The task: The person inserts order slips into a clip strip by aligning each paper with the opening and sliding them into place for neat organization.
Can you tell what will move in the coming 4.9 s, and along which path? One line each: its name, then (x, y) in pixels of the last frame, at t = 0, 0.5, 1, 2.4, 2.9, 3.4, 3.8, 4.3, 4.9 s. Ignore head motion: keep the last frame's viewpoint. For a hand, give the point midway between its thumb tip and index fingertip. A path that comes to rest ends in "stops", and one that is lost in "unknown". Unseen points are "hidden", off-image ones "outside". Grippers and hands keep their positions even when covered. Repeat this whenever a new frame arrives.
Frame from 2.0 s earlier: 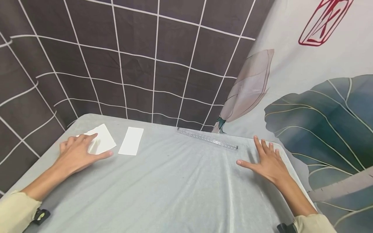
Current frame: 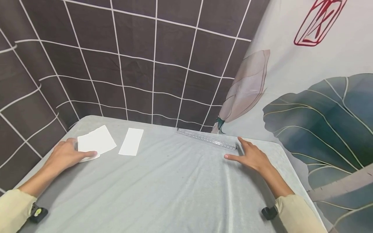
white paper order slip: (88, 146) (84, 145) (81, 145) (80, 146) (78, 145) (94, 139) (104, 139) (105, 139) (112, 140)
left hand: (84, 148) (79, 148) (75, 149) (74, 150) (71, 150) (90, 145) (100, 144) (98, 143) (106, 141)

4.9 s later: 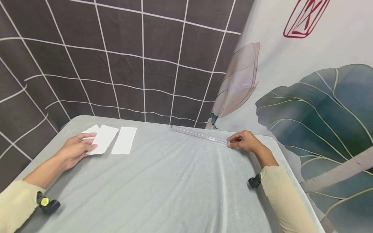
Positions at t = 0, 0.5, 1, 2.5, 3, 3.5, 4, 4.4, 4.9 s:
white paper order slip: (103, 139) (109, 139) (113, 138) (128, 137) (133, 136) (138, 136) (143, 136) (148, 136) (154, 136)
left hand: (98, 141) (105, 140) (108, 139) (122, 137) (128, 136) (132, 136) (138, 137) (143, 136) (149, 137)

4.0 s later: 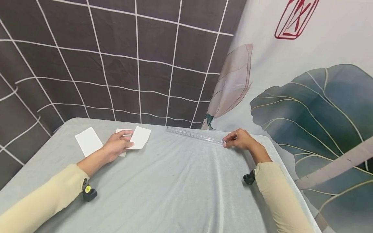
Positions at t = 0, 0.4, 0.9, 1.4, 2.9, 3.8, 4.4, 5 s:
white paper order slip: (139, 138) (143, 137) (150, 137) (152, 137) (160, 138) (164, 139) (166, 139) (167, 139)
left hand: (133, 139) (139, 138) (145, 138) (147, 138) (157, 137) (160, 137) (163, 137) (164, 137)

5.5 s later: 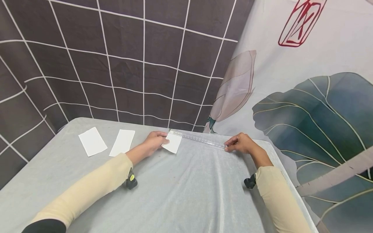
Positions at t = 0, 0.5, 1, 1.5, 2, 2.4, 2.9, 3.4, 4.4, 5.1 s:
white paper order slip: (173, 142) (173, 142) (174, 143) (175, 143) (175, 143) (177, 144) (179, 144) (180, 145) (183, 146) (185, 148)
left hand: (170, 139) (171, 138) (171, 138) (173, 139) (173, 139) (174, 139) (177, 140) (178, 140) (180, 141) (182, 142)

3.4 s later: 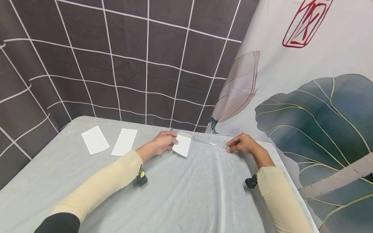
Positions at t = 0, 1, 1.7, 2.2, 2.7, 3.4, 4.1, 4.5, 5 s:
white paper order slip: (182, 145) (185, 146) (187, 148) (189, 147) (190, 148) (193, 149) (197, 151) (198, 151) (201, 152)
left hand: (180, 140) (182, 141) (184, 142) (186, 143) (188, 143) (190, 144) (193, 145) (194, 146) (198, 146)

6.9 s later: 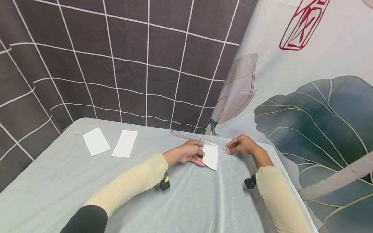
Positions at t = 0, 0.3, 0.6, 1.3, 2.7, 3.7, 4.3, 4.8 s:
left hand: (207, 151) (208, 151) (210, 152) (213, 153) (207, 153) (198, 150) (193, 149) (188, 146)

